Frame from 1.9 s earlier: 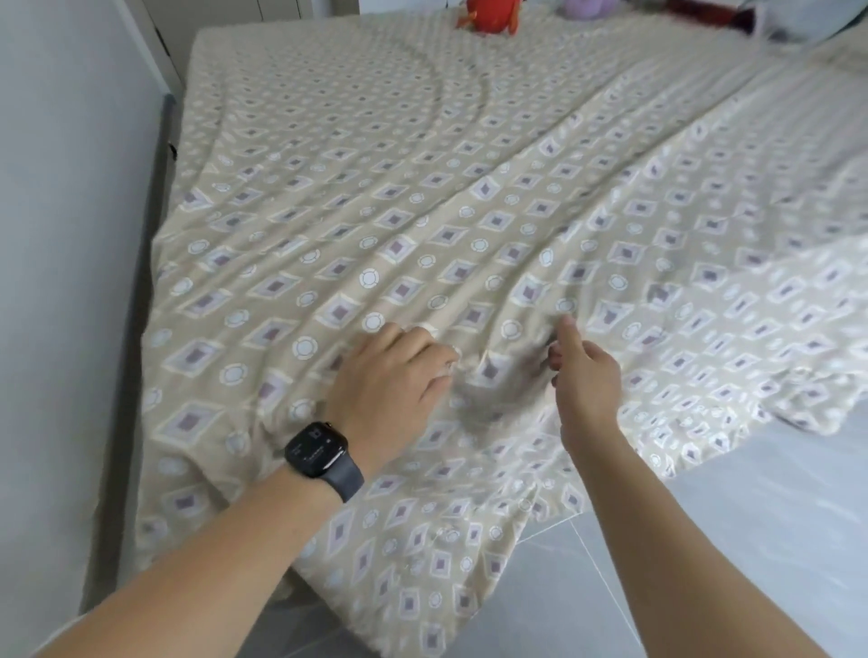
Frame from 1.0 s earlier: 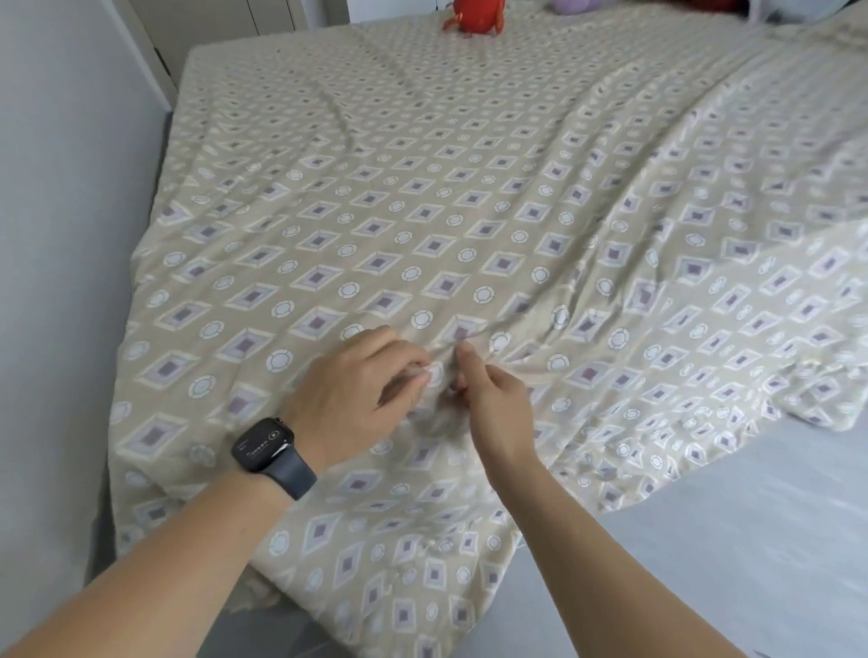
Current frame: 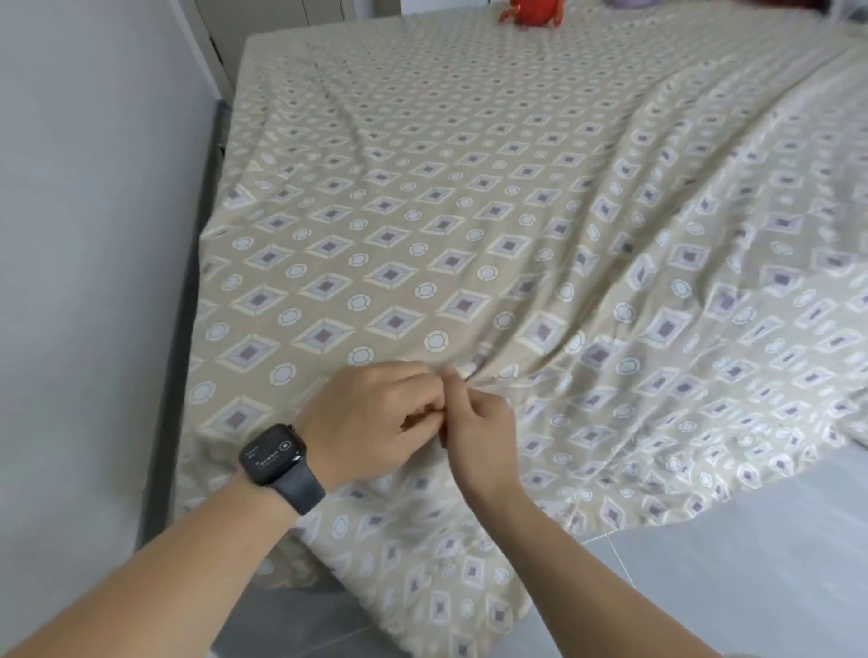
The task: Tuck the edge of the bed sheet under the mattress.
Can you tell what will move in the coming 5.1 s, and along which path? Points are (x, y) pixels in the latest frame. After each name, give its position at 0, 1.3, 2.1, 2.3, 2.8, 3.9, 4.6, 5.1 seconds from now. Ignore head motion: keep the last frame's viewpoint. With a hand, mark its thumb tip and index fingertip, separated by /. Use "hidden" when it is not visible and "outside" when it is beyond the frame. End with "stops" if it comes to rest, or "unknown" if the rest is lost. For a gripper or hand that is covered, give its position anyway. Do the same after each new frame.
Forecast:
beige diamond-patterned bed sheet: (529, 197) (442, 203) (502, 204) (517, 204) (548, 183) (532, 157) (575, 15) (544, 211)
left hand: (437, 412)/(422, 419) (172, 357)/(163, 381) (353, 406)/(348, 407) (348, 418)/(336, 428) (422, 410)/(426, 366) (390, 384)/(442, 299) (481, 336)/(478, 282) unknown
right hand: (449, 362)/(449, 434) (283, 399)/(310, 452) (451, 378)/(437, 387) (444, 407)/(423, 408) (490, 342)/(488, 314) (550, 353)/(531, 266) (703, 134)/(639, 161) unknown

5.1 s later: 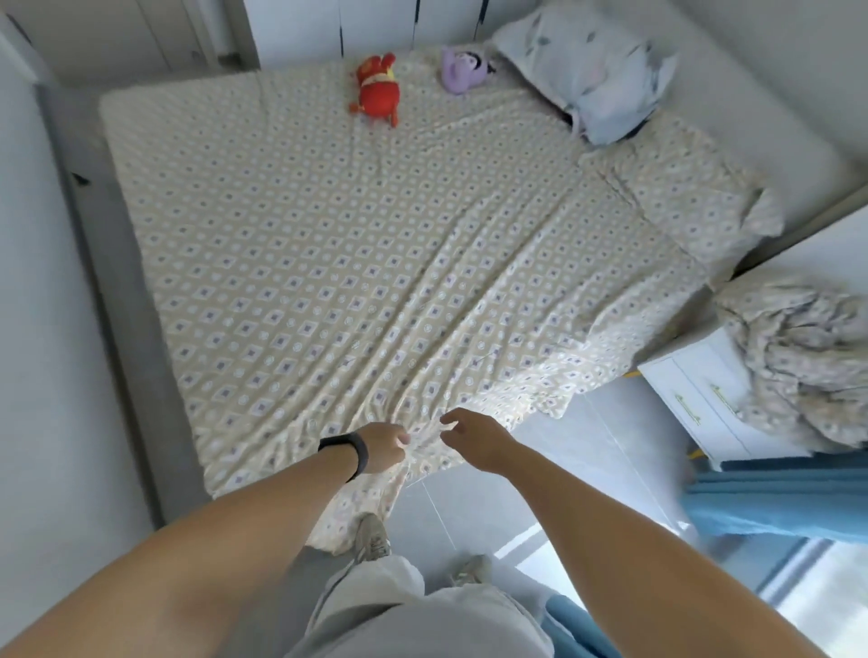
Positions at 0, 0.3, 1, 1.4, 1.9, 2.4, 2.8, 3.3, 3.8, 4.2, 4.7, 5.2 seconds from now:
beige diamond-patterned bed sheet: (393, 251) (393, 251) (393, 251) (393, 251) (393, 251) (486, 283) (494, 279) (508, 278) (554, 254) (583, 254) stops
left hand: (396, 450)/(405, 442) (434, 468)/(443, 460) (518, 402)/(525, 400) (509, 377)/(513, 381) (494, 381)/(488, 375) (482, 378)/(481, 379) (493, 388)/(498, 389) (511, 390)/(512, 397) (578, 339)/(580, 345) (618, 315)/(608, 313) (610, 304)/(604, 308) (619, 327)/(612, 324)
right hand: (445, 434)/(441, 423) (478, 457)/(475, 448) (547, 370)/(532, 367) (551, 355)/(539, 356) (517, 364)/(507, 353) (528, 368)/(511, 358) (538, 367)/(519, 361) (545, 380)/(540, 379) (604, 329)/(601, 338) (640, 309)/(635, 318) (652, 317)/(638, 311) (642, 318)/(638, 325)

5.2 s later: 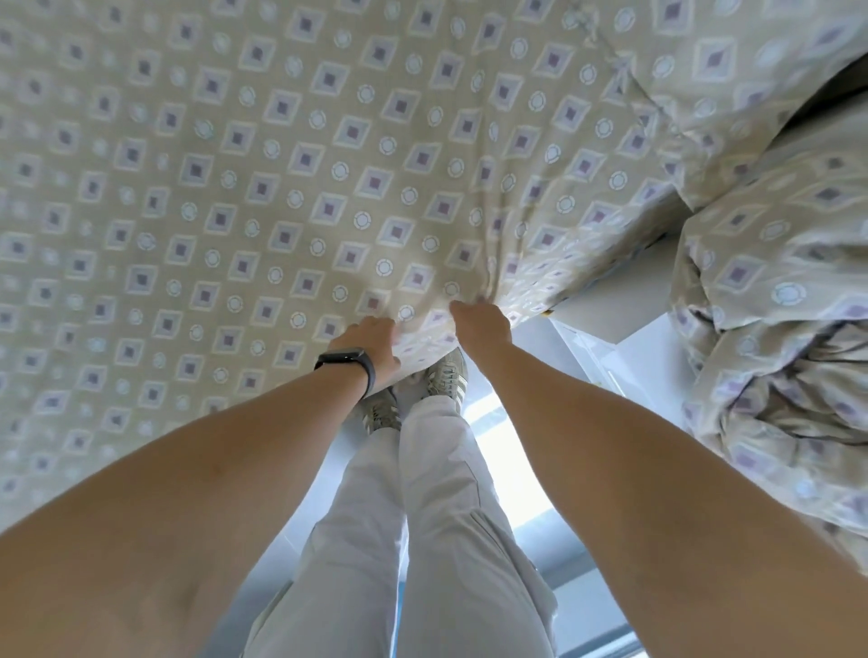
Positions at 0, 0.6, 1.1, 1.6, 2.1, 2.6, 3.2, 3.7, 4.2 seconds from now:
beige diamond-patterned bed sheet: (298, 170) (248, 93) (395, 55) (440, 29) (123, 145) stops
beige diamond-patterned pillow: (719, 68) (719, 68) (719, 68) (719, 68) outside hidden hidden (183, 47) (183, 47)
left hand: (390, 355)/(391, 337) (419, 299)/(420, 289) (564, 210)/(556, 195) (605, 206)/(593, 184) (609, 149)/(600, 119) outside unknown
right hand: (467, 316)/(466, 321) (531, 260)/(524, 274) (644, 193)/(635, 198) (710, 168)/(696, 181) outside unknown

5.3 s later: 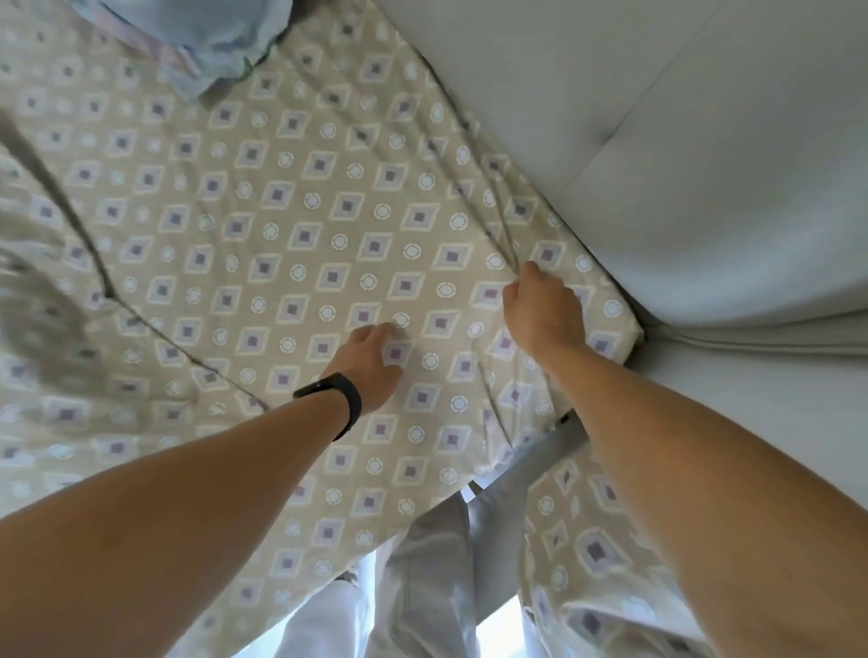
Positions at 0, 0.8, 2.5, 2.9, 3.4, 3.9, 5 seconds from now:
beige diamond-patterned bed sheet: (312, 258) (329, 235) (364, 239) (363, 254) (339, 276) (151, 278) (151, 278)
beige diamond-patterned pillow: (88, 366) (88, 366) (88, 366) (88, 366) (88, 366) (88, 366) (55, 384)
left hand: (390, 365)/(400, 325) (469, 354)/(492, 303) (476, 360)/(518, 323) (469, 391)/(517, 342) (436, 437)/(479, 405) (332, 485)/(354, 431) outside
right hand: (526, 281)/(530, 285) (599, 301)/(602, 303) (650, 335)/(648, 334) (630, 363)/(628, 360) (608, 346)/(626, 347) (480, 434)/(516, 404) outside

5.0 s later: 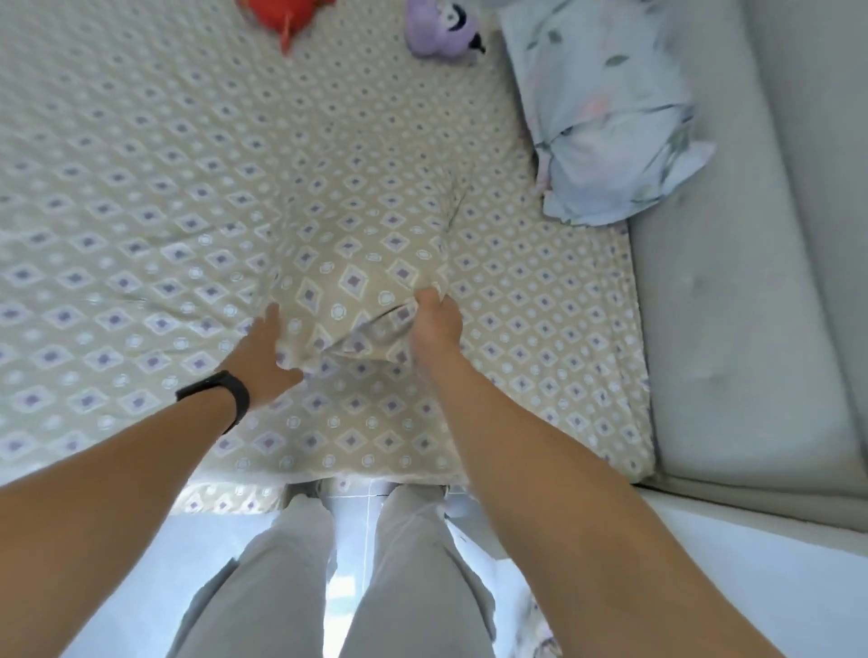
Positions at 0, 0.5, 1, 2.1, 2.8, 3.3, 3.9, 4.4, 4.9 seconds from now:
beige diamond-patterned bed sheet: (217, 231) (217, 231) (217, 231) (217, 231) (217, 231) (217, 231) (184, 331) (189, 323) (126, 310)
beige diamond-patterned pillow: (366, 251) (489, 305) (698, 340) (552, 343) stops
left hand: (303, 372)/(273, 299) (542, 390)/(508, 280) (716, 398)/(700, 356) outside/(172, 587) outside (67, 523)/(86, 506) (106, 478)/(116, 454) (100, 463)/(95, 470) (42, 505)/(43, 513)
right hand: (422, 295)/(422, 295) (703, 279)/(674, 286) outside (283, 530)/(293, 471) (59, 587)/(42, 614) (168, 477)/(171, 478) (190, 466)/(191, 442) (187, 469)/(179, 449) (164, 482)/(174, 469)

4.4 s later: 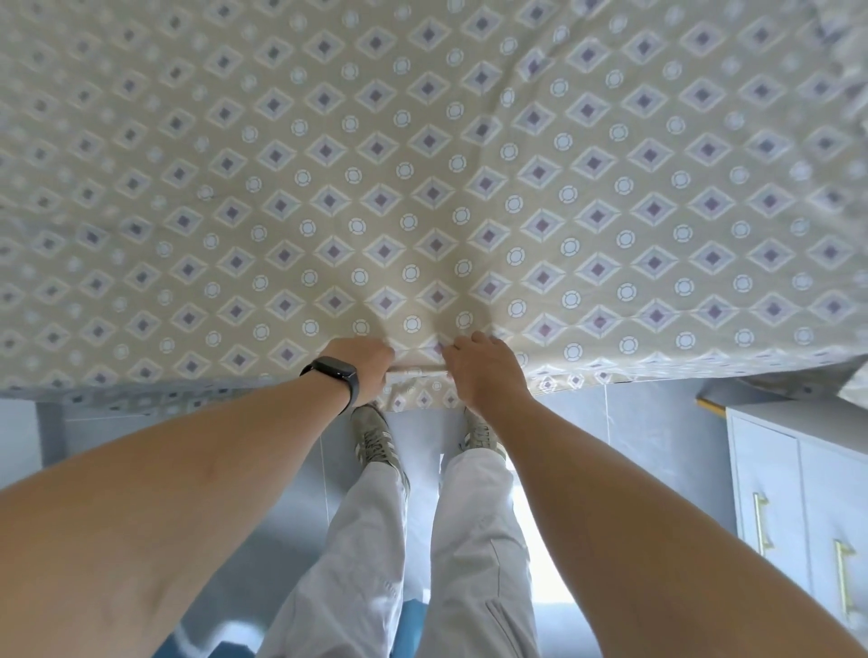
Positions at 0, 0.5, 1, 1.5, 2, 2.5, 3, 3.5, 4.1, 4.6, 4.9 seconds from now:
beige diamond-patterned bed sheet: (434, 170) (364, 161) (192, 165) (131, 195) (127, 196) (408, 60) stops
left hand: (375, 363)/(374, 371) (342, 410)/(346, 418) (122, 400)/(121, 421) (58, 379)/(58, 389) (56, 392)/(62, 390) outside outside outside outside outside outside
right hand: (466, 364)/(446, 341) (450, 381)/(450, 365) (178, 372)/(191, 355) (142, 381)/(136, 359) (135, 383)/(132, 369) outside/(18, 452) outside outside outside outside outside

